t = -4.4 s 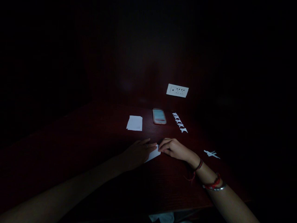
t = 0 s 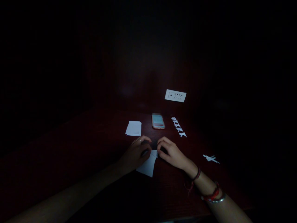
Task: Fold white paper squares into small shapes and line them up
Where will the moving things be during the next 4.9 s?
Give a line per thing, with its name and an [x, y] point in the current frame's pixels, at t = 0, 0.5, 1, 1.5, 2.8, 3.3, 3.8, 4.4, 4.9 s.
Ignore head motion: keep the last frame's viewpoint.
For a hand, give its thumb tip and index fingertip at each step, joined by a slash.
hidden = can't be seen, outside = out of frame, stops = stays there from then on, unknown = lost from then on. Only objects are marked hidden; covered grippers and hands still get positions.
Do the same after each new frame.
white paper sheet: [148, 164] [147, 161] [156, 151] [156, 163] [158, 153] [158, 153] [158, 152] [156, 157] [156, 157]
left hand: [150, 152]/[153, 153] [145, 147]/[147, 150] [142, 146]/[144, 147] [149, 156]/[156, 156] [147, 161]/[155, 158] [146, 161]/[154, 157] [146, 161]/[154, 158] [149, 164]/[153, 156] [149, 164]/[153, 155]
right hand: [160, 153]/[158, 153] [159, 152]/[157, 147] [164, 144]/[165, 146] [159, 153]/[157, 150] [163, 150]/[163, 149] [163, 150]/[163, 146] [162, 149]/[161, 142] [164, 161]/[155, 161] [164, 161]/[155, 160]

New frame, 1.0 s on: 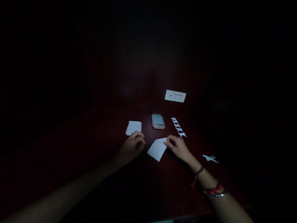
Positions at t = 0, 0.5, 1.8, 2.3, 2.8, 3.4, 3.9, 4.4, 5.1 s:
white paper sheet: [157, 149] [158, 161] [159, 152] [159, 151] [159, 151] [157, 155] stops
left hand: [143, 144]/[146, 146] [151, 154]/[158, 154] [149, 159]/[157, 156] [147, 159]/[155, 156] [147, 159]/[155, 156] [150, 162]/[155, 154] [150, 161]/[155, 153] stops
right hand: [166, 142]/[167, 144] [161, 152]/[159, 148] [164, 149]/[164, 147] [164, 149]/[164, 145] [163, 148]/[162, 140] [165, 159]/[157, 159] [165, 159]/[157, 158] [165, 159]/[157, 160] [163, 156]/[157, 156]

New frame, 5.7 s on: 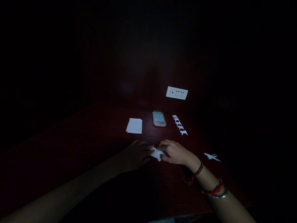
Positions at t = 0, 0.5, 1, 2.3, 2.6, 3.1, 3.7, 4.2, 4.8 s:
white paper sheet: [157, 154] [157, 154] [156, 155] [155, 146] [153, 156] [152, 157] [152, 158] stops
left hand: [150, 159]/[156, 151] [148, 157]/[155, 151] [149, 156]/[154, 148] [149, 148]/[152, 149] [149, 167]/[153, 164] [152, 157]/[151, 149] [152, 156]/[152, 149] [151, 155]/[153, 155] [149, 156]/[153, 155]
right hand: [161, 156]/[156, 151] [170, 159]/[169, 158] [161, 155]/[160, 149] [162, 146]/[159, 147] [163, 151]/[158, 152] [158, 153]/[156, 149] [158, 153]/[154, 151] [160, 154]/[158, 155] [161, 156]/[157, 155]

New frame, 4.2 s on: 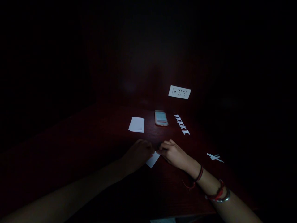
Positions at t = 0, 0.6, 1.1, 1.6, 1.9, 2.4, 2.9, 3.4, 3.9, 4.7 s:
left hand: [152, 155]/[154, 155] [150, 155]/[154, 154] [149, 154]/[152, 155] [148, 156]/[153, 155] [147, 157]/[152, 155] [146, 157]/[152, 155] [147, 157]/[153, 154] [147, 157]/[154, 154] [143, 154]/[147, 153] [142, 153]/[149, 155]
right hand: [161, 154]/[159, 155] [162, 156]/[158, 155] [163, 157]/[161, 155] [165, 155]/[163, 156] [166, 153]/[160, 151] [166, 155]/[164, 155] [165, 155]/[162, 155] [164, 156]/[159, 154] [165, 156]/[161, 155] [168, 158]/[163, 155]

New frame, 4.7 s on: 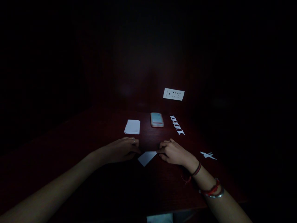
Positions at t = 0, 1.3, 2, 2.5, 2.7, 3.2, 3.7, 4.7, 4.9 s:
white paper sheet: [147, 158] [157, 155] [157, 155] [156, 154] [156, 154] [156, 153] [155, 153] [152, 151] [152, 150]
thin white paper strip: hidden hidden hidden hidden [157, 149] [157, 148] [159, 147] [161, 144] [166, 140]
left hand: [136, 154]/[143, 155] [144, 162]/[154, 157] [144, 162]/[154, 156] [142, 161]/[153, 155] [142, 161]/[153, 156] [143, 161]/[153, 156] [142, 161]/[152, 156] [138, 159]/[149, 154] [136, 156]/[150, 148]
right hand: [161, 157]/[157, 155] [156, 148]/[156, 149] [157, 148]/[157, 151] [155, 149]/[159, 152] [159, 149]/[160, 152] [158, 149]/[159, 151] [160, 150]/[161, 153] [163, 149]/[164, 152] [171, 144]/[170, 145]

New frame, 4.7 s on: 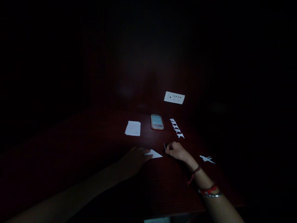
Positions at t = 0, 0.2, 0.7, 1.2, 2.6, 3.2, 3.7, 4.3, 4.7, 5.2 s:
thin white paper strip: [165, 146] [170, 142] [201, 149] [216, 157] [208, 156] stops
left hand: [142, 161]/[153, 157] [141, 158]/[154, 151] [179, 157]/[186, 154] [199, 155]/[200, 152] [146, 153]/[150, 151] [150, 157]/[156, 153] [149, 159]/[155, 153] [150, 161]/[154, 154] [151, 161]/[156, 155] [154, 157]/[157, 155]
right hand: [167, 151]/[168, 154] [174, 146]/[174, 147] [207, 153]/[204, 153] [219, 157]/[218, 156] [158, 150]/[157, 147] [163, 144]/[161, 136] [158, 149]/[154, 147] [158, 150]/[154, 148] [161, 149]/[156, 148] [165, 151]/[160, 152]

